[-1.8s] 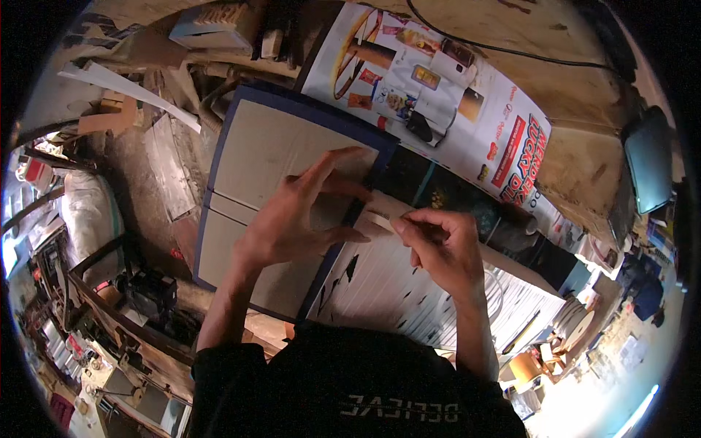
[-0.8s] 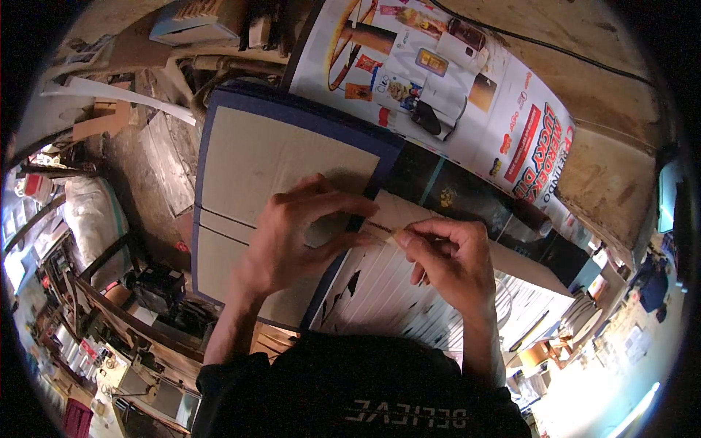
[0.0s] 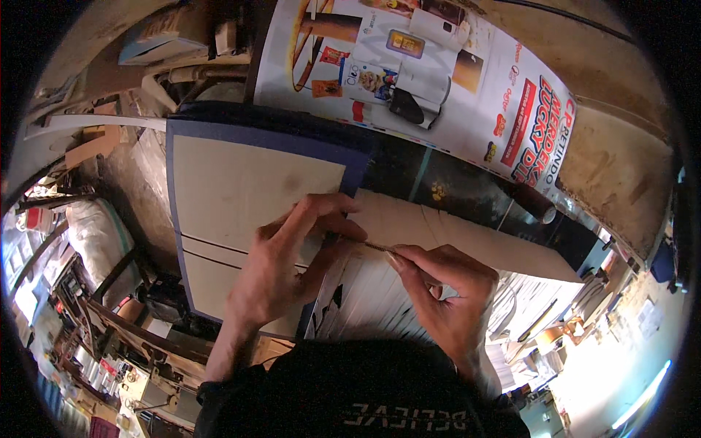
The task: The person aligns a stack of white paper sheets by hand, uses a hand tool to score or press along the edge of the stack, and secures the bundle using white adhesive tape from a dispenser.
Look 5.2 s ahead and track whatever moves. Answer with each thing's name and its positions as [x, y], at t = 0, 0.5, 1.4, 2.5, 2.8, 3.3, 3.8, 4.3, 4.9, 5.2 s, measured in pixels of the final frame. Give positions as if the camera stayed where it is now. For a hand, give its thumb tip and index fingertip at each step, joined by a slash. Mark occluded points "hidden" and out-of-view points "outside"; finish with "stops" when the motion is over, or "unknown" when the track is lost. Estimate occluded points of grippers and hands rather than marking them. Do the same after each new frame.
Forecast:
thin white binding tape strip: [380, 249] [383, 248] [400, 253] [426, 264] [428, 260] [440, 264] [442, 262] [452, 265] [462, 267] [466, 266]
left hand: [344, 245]/[347, 201] [347, 250]/[353, 199] [369, 258]/[383, 202] [388, 260]/[410, 216] [395, 260]/[422, 214] [406, 258]/[435, 217] [410, 260]/[436, 218] [421, 264]/[450, 224] [432, 265]/[458, 226] [439, 267]/[469, 231]
right hand: [397, 263]/[397, 241] [396, 262]/[395, 243] [411, 268]/[416, 250] [440, 277]/[446, 264] [443, 274]/[446, 259] [454, 277]/[462, 262] [455, 275]/[461, 262] [464, 281]/[472, 264] [472, 282]/[481, 267] [473, 283]/[481, 267]

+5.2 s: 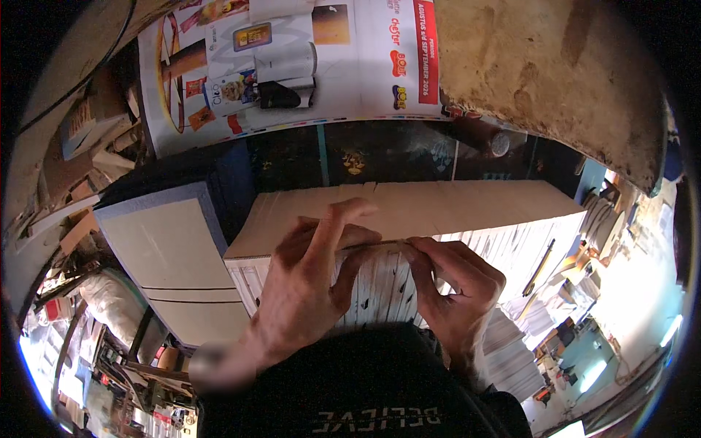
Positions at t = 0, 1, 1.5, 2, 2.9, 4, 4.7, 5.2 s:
thin white binding tape strip: [392, 243] [409, 242] [423, 241] [423, 238] [436, 237] [463, 226] [494, 248] [507, 242]
left hand: [360, 253]/[366, 206] [379, 248]/[394, 203] [390, 247]/[407, 204] [393, 246]/[409, 206] [409, 241]/[428, 205] [424, 226]/[436, 197] [457, 238]/[470, 196] [452, 240]/[455, 192]
right hand: [417, 257]/[416, 237] [429, 256]/[428, 237] [446, 250]/[449, 235] [447, 246]/[447, 234] [459, 241]/[459, 231] [484, 234]/[487, 221] [515, 255]/[521, 244] [573, 301]/[589, 279]

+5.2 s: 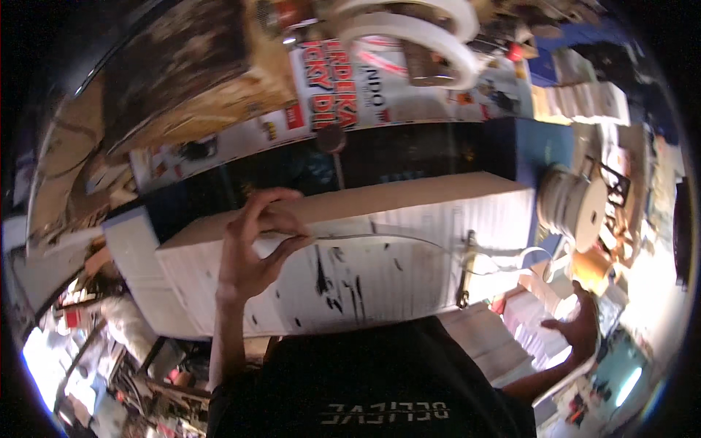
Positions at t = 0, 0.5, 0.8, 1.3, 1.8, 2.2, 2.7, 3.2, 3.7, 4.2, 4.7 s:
thin white binding tape strip: [383, 238] [307, 233] [300, 230] [312, 231] [315, 228] [325, 227] [336, 226] [339, 223] [349, 223] [353, 222] [360, 222]
left hand: [308, 238]/[295, 194] [298, 238]/[279, 185] [268, 235]/[268, 222] [290, 233]/[284, 205] [284, 232]/[270, 205] [299, 234]/[291, 206] [307, 230]/[299, 200] [318, 227]/[310, 197] [326, 227]/[320, 200] [331, 231]/[328, 202] [337, 222]/[326, 187]
right hand: [556, 311]/[572, 280] [325, 234]/[322, 220] [327, 229]/[325, 222] [332, 236]/[326, 226] [342, 231]/[337, 219] [343, 232]/[338, 217] [363, 230]/[355, 215] [365, 228]/[356, 213] [375, 231]/[371, 216] [376, 228]/[373, 216] [379, 232]/[379, 220]

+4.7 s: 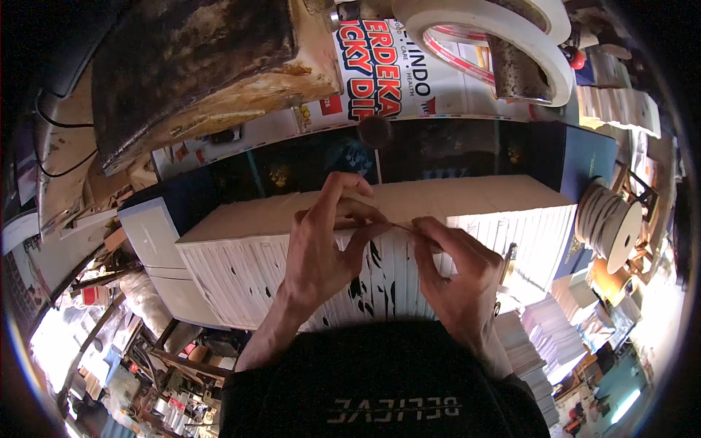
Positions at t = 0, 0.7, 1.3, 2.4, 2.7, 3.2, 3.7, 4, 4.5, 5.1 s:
thin white binding tape strip: [401, 228] [405, 226] [421, 226] [443, 223] [442, 223] [446, 228] [443, 224] [463, 225] [471, 220] [473, 222]
left hand: [375, 224]/[366, 187] [379, 230]/[374, 189] [391, 232]/[388, 190] [412, 227]/[410, 182] [414, 226]/[405, 181] [413, 225]/[417, 183] [416, 225]/[417, 182] [425, 224]/[428, 186] [437, 224]/[441, 185] [447, 229]/[437, 177]
right hand: [420, 239]/[421, 227] [430, 233]/[430, 222] [449, 231]/[447, 219] [466, 230]/[467, 213] [463, 229]/[465, 214] [464, 238]/[464, 227] [466, 230]/[462, 218] [484, 240]/[492, 227] [498, 226]/[500, 215] [499, 225]/[501, 215]

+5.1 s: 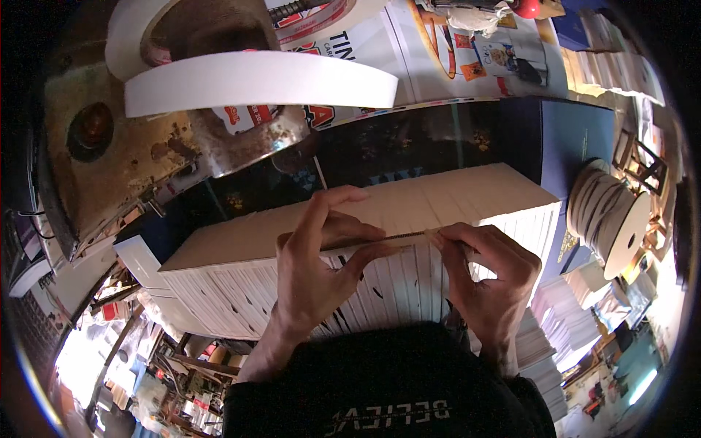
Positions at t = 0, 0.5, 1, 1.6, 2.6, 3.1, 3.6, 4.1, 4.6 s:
thin white binding tape strip: [411, 239] [414, 238] [412, 239] [408, 238] [410, 243] [414, 239] [417, 235] [430, 238] [447, 229]
left hand: [385, 245]/[362, 192] [391, 241]/[373, 194] [379, 238]/[363, 199] [379, 253]/[336, 204] [383, 247]/[360, 194] [393, 237]/[367, 188] [397, 237]/[382, 190] [404, 239]/[400, 198] [419, 235]/[408, 193]
right hand: [447, 238]/[447, 228] [446, 243]/[447, 230] [444, 241]/[444, 229] [440, 243]/[444, 229] [443, 247]/[448, 238] [446, 246]/[446, 230] [441, 242]/[445, 228] [443, 255]/[451, 232] [475, 232]/[476, 223]

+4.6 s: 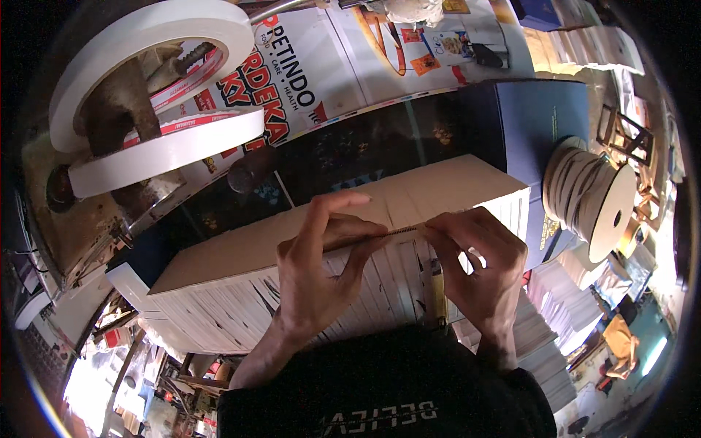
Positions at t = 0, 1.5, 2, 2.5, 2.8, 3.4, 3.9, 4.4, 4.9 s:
thin white binding tape strip: [406, 231] [436, 219] [443, 220] [455, 200] [472, 193] [484, 191] [479, 190] [478, 198] [493, 205]
left hand: [379, 239]/[360, 199] [407, 227]/[394, 187] [423, 224]/[410, 185] [435, 206]/[419, 174] [441, 195]/[424, 171] unknown
right hand: [437, 231]/[437, 222] [461, 218]/[464, 208] [467, 218]/[466, 208] [478, 205]/[482, 189] [499, 201]/[506, 189] [511, 211]/[516, 202] [511, 212]/[516, 199] [509, 217]/[515, 205] [524, 224]/[529, 215]

